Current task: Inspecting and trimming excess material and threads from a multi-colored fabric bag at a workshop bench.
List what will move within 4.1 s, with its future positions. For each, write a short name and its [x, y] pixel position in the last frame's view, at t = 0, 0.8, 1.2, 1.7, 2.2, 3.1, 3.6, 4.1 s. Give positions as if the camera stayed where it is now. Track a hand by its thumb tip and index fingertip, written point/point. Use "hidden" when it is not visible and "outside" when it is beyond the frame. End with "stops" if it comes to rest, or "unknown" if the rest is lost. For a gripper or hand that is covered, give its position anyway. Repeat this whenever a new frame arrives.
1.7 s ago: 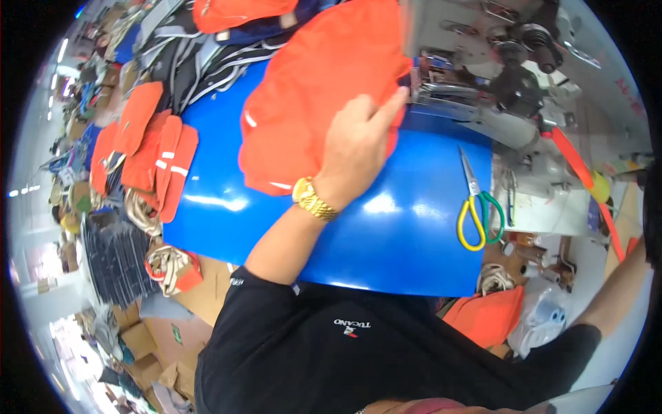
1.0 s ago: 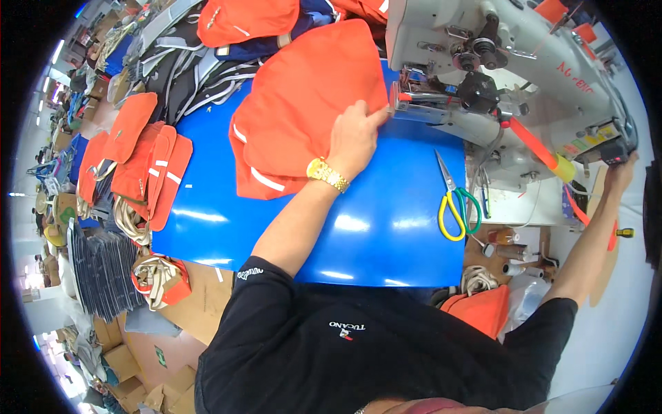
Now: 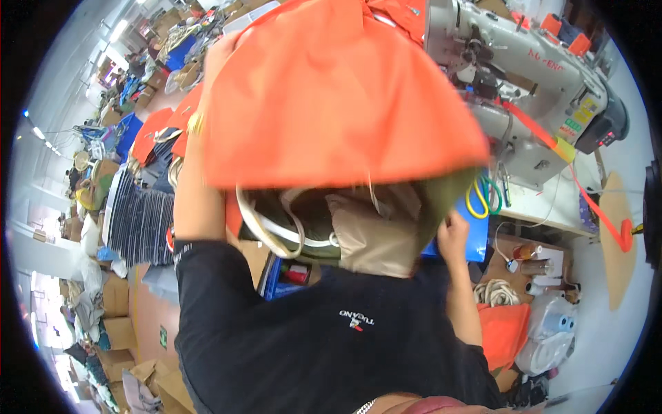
orange bag body with olive and beige interior: [336, 135] [354, 182] [358, 185] [367, 191] [372, 179] [382, 182] [380, 184] [378, 176]
orange zippered panel with white tag: [193, 142] [193, 142] [193, 142] [193, 142] [193, 142] [195, 146] [206, 131] [212, 106]
left hand: [255, 37]/[255, 41] [346, 134]/[355, 104] [318, 75]/[331, 82] [377, 74]/[369, 78] [387, 89]/[387, 70] [214, 153]/[212, 152] [191, 129]/[190, 131] [220, 57]/[218, 48]
right hand: [438, 212]/[436, 204] [381, 209]/[410, 158] [457, 188]/[456, 169] [443, 261]/[444, 241] [434, 224]/[429, 219] [469, 225]/[463, 220] [462, 222]/[458, 217] [461, 214]/[457, 208]

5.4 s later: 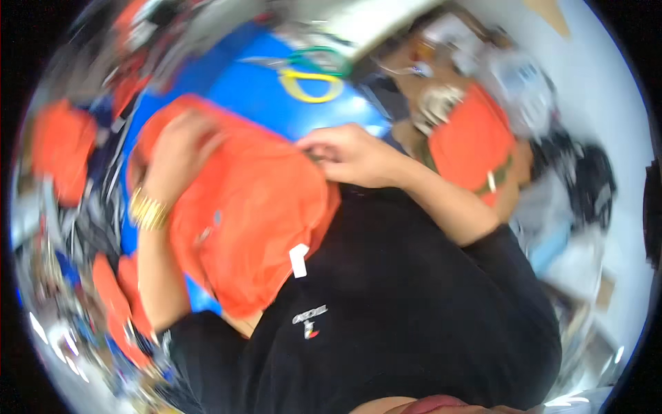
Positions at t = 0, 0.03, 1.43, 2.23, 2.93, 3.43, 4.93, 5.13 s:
orange bag body with olive and beige interior: [207, 119] [220, 117] [214, 121] [217, 124] [222, 124] [219, 123] [275, 135] [273, 158]
orange zippered panel with white tag: [259, 217] [260, 212] [223, 239] [227, 241] [228, 240] [230, 238] [183, 148] [188, 142]
left hand: [226, 130]/[224, 121] [216, 138]/[212, 133] [210, 152]/[198, 149] [209, 147]/[196, 149] [212, 141]/[199, 134] [212, 144]/[204, 140] [152, 68]/[152, 57] [147, 65]/[149, 63]
right hand: [325, 166]/[301, 146] [329, 167]/[303, 146] [280, 161]/[293, 154] [289, 158]/[300, 151] [295, 155]/[312, 154] [290, 153]/[307, 154] [220, 94]/[217, 91] [208, 92]/[204, 90]

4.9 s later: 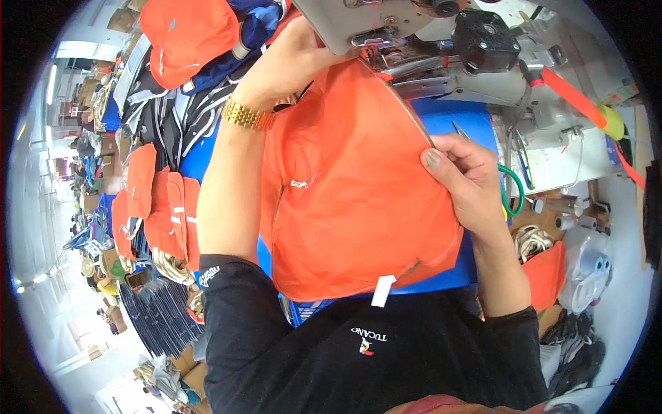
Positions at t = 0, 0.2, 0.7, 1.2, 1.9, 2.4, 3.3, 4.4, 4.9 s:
orange bag body with olive and beige interior: [445, 243] [422, 250] [407, 218] [415, 173] [394, 184] [408, 196] [407, 184] [382, 177] [381, 193]
orange zippered panel with white tag: [357, 186] [352, 170] [338, 160] [337, 149] [324, 153] [313, 139] [328, 120] [327, 98] [319, 88]
left hand: [360, 53]/[361, 38] [344, 36]/[343, 33] [326, 76]/[318, 57] [387, 224]/[381, 207] [407, 242]/[407, 236] [392, 166]/[386, 121] [385, 163]/[401, 134] [339, 138]/[347, 126] [358, 126]/[381, 104]
right hand: [421, 158]/[415, 148] [413, 147]/[406, 136] [406, 129]/[395, 120] [418, 228]/[426, 195] [400, 224]/[403, 178] [411, 207]/[407, 184] [408, 198]/[390, 156] [411, 199]/[404, 178] [410, 184]/[403, 168]

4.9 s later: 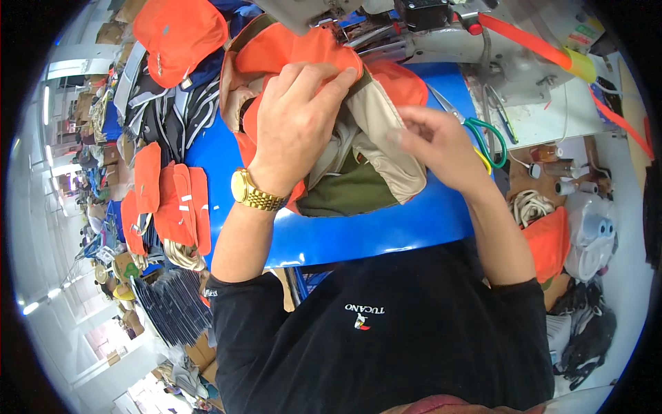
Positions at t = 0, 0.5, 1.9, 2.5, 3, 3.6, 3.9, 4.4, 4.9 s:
orange bag body with olive and beige interior: [362, 150] [366, 147] [362, 140] [366, 135] [342, 137] [384, 148] [388, 135] [391, 126] [381, 182]
orange zippered panel with white tag: [300, 67] [305, 64] [279, 74] [286, 70] [296, 86] [312, 105] [313, 108] [310, 102] [298, 92]
left hand: [335, 95]/[351, 73] [340, 96]/[356, 77] [344, 60]/[346, 52] [339, 90]/[349, 66] [314, 154]/[308, 121] [360, 181]/[371, 149] [360, 192]/[371, 168] [385, 170]/[380, 142] [388, 125]/[353, 74]
right hand: [388, 141]/[382, 129] [371, 101]/[354, 89] [364, 90]/[347, 71] [364, 92]/[348, 80] [371, 131]/[366, 104] [403, 172]/[390, 155] [388, 153]/[381, 152] stops

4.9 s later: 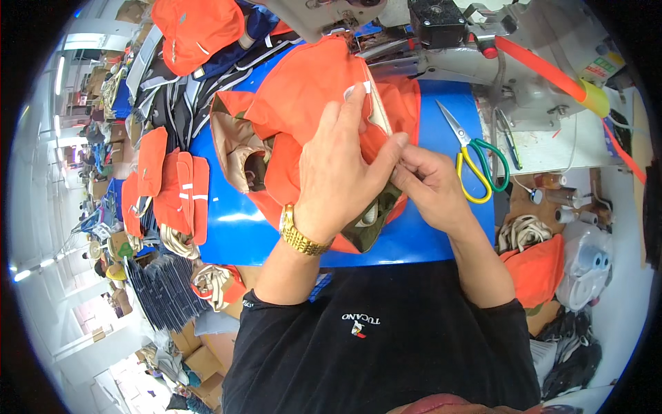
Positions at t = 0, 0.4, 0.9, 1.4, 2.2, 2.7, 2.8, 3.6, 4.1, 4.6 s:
orange bag body with olive and beige interior: [378, 197] [374, 197] [377, 181] [376, 180] [381, 163] [390, 188] [389, 192] [386, 190] [382, 185] [372, 177]
left hand: [390, 141]/[361, 87] [391, 128]/[358, 92] [365, 125]/[361, 88] [371, 116]/[359, 80] [340, 186]/[353, 161] [380, 163]/[377, 132] [374, 157]/[374, 131] [373, 163]/[382, 138] [374, 146]/[374, 123] [350, 175]/[345, 162]
right hand: [390, 168]/[383, 166] [391, 173]/[381, 163] [393, 168]/[378, 157] [389, 154]/[376, 143] [407, 202]/[398, 191] [388, 155]/[384, 125] [386, 158]/[381, 127] [387, 161]/[377, 127] [383, 141]/[370, 106] [384, 174]/[377, 140]

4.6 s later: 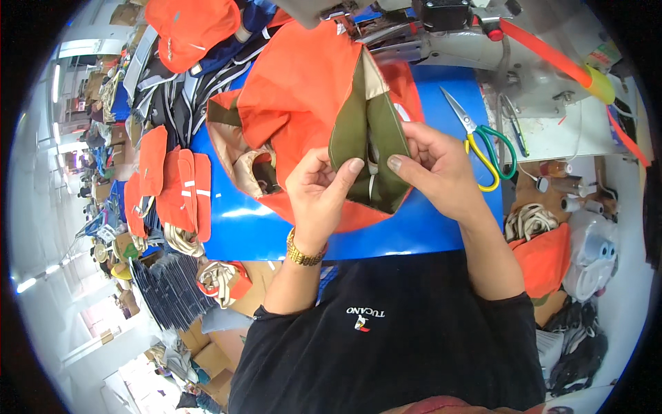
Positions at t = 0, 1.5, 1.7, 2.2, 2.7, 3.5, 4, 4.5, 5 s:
orange bag body with olive and beige interior: [378, 166] [280, 201] [281, 201] [278, 199] [378, 157] [389, 176] [378, 165] [367, 158] [363, 159]
orange zippered panel with white tag: [302, 93] [316, 107] [318, 107] [315, 107] [302, 90] [311, 90] [304, 76] [300, 69] [296, 66]
yellow and green handled scissors: [477, 138] [472, 163] [470, 163] [478, 166] [490, 144] stops
left hand: [355, 164]/[349, 150] [409, 146]/[414, 132] [409, 146]/[414, 131] [399, 152]/[407, 137] [343, 122]/[344, 112] [385, 140]/[387, 117] [376, 107]/[378, 88] [359, 91]/[358, 74] [366, 82]/[369, 64]
right hand: [390, 162]/[382, 128] [464, 192]/[477, 145] [463, 193]/[479, 148] [473, 192]/[485, 151] [400, 153]/[415, 107] [393, 137]/[382, 95] [386, 105]/[370, 67] [377, 96]/[360, 63] [380, 88]/[366, 69]

